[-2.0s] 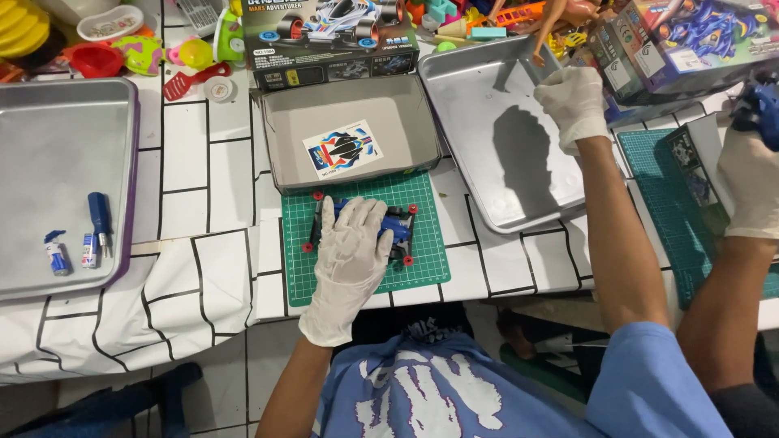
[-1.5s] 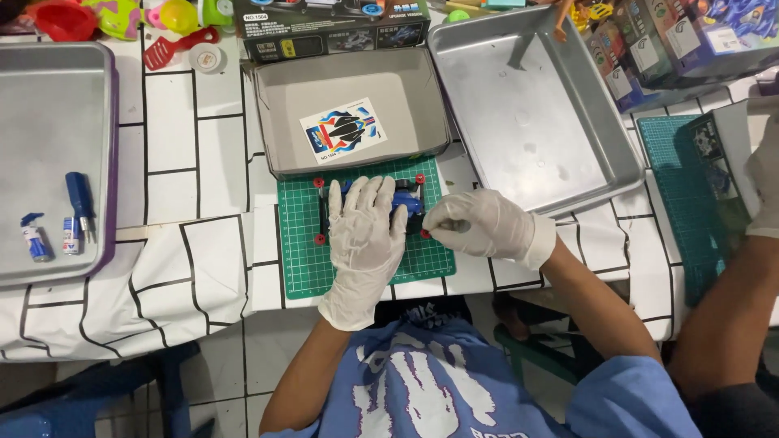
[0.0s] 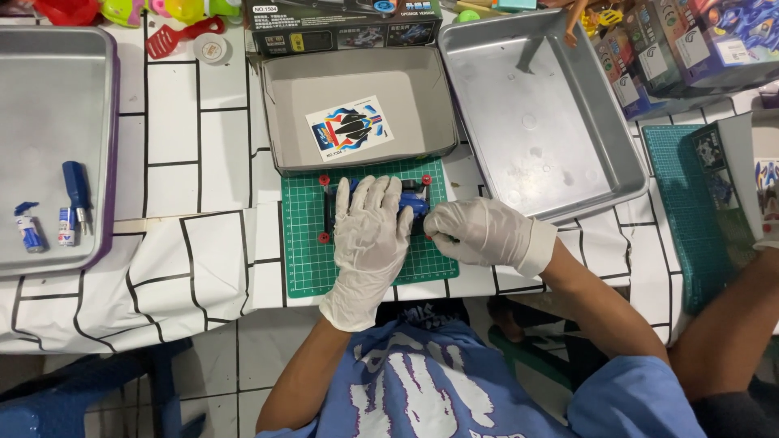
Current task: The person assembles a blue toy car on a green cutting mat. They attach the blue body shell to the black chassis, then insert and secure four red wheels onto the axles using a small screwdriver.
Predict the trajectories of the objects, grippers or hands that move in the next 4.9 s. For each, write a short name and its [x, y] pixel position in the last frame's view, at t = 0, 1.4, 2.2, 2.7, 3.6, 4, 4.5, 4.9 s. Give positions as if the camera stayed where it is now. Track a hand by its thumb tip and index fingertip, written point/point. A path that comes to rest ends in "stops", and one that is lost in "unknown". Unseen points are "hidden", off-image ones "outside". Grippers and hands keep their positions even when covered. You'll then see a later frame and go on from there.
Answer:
right hand: [435, 231]/[436, 230] [434, 236]/[427, 230] [436, 241]/[428, 226] [434, 238]/[425, 231] [437, 237]/[416, 230] [434, 235]/[429, 235] [438, 239]/[422, 225] [434, 238]/[421, 232]

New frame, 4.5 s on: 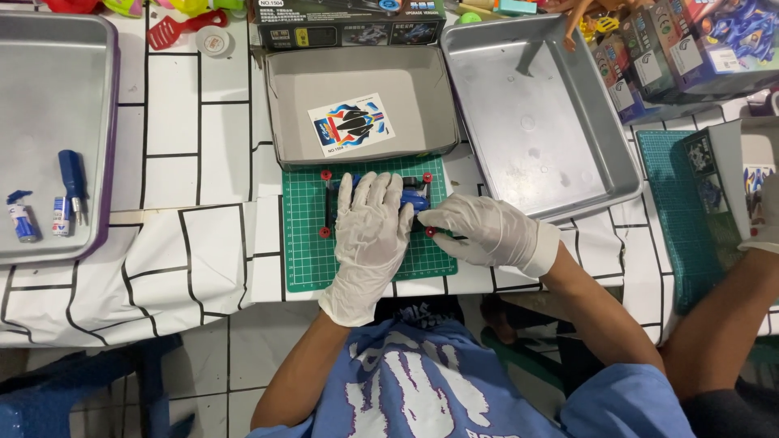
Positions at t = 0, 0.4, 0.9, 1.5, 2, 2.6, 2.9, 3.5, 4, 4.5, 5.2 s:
blue toy car with red rollers: [377, 204] [377, 205] [376, 205] [376, 204] [377, 205] [376, 205] [375, 204] [375, 204] [379, 205] [397, 224] [382, 238]
left hand: [412, 206]/[400, 177] [412, 206]/[400, 176] [412, 205]/[400, 177] [412, 202]/[397, 173] [415, 208]/[400, 176] [413, 205]/[399, 177] [412, 204]/[398, 176] [411, 205]/[398, 176] [422, 213]/[407, 174] [438, 236]/[433, 218] [407, 261]/[410, 250]
right hand: [436, 235]/[421, 221] [432, 235]/[419, 229] [433, 234]/[418, 224] [429, 233]/[413, 226] [428, 233]/[418, 225] [430, 233]/[422, 231] [435, 230]/[422, 230] [429, 231]/[425, 232] [558, 97]/[551, 95] [565, 75]/[558, 81] [441, 179]/[431, 157]

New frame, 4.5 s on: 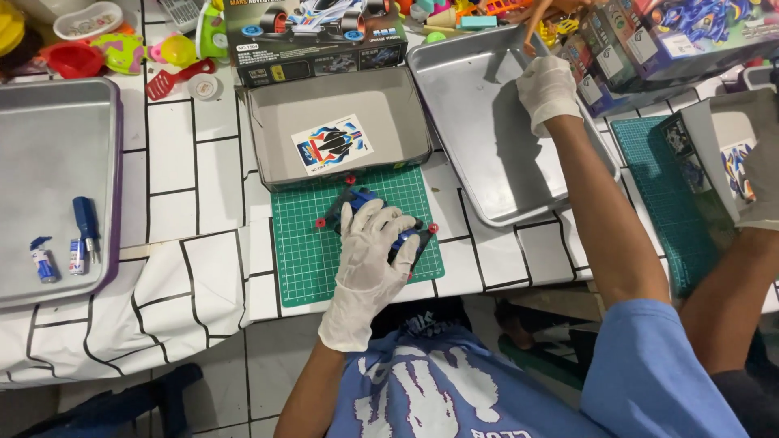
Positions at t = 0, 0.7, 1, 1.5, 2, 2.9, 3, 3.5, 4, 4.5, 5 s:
blue toy car with red rollers: [376, 231] [361, 245] stops
left hand: [415, 239]/[411, 223] [387, 265]/[388, 254] [378, 244]/[373, 213] [375, 251]/[364, 220] stops
right hand: [533, 78]/[529, 85] [414, 186]/[402, 166] [384, 185]/[364, 159] [375, 189]/[366, 170] [378, 186]/[355, 161] [378, 194]/[369, 163] [379, 196]/[382, 177] [370, 194]/[374, 181] [377, 192]/[370, 177] [378, 189]/[363, 175] [373, 185]/[371, 179]

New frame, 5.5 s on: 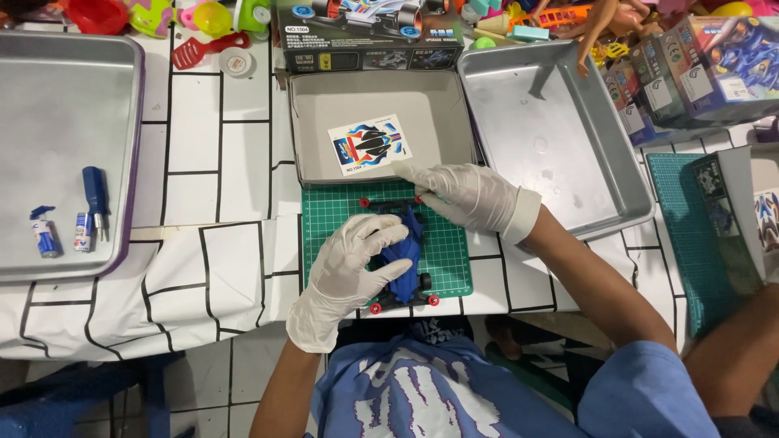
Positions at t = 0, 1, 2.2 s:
left hand: [412, 261]/[406, 233] [417, 255]/[414, 235] [421, 264]/[396, 214]
right hand: [418, 197]/[412, 188] [515, 120]/[517, 100] [554, 118]/[548, 96]

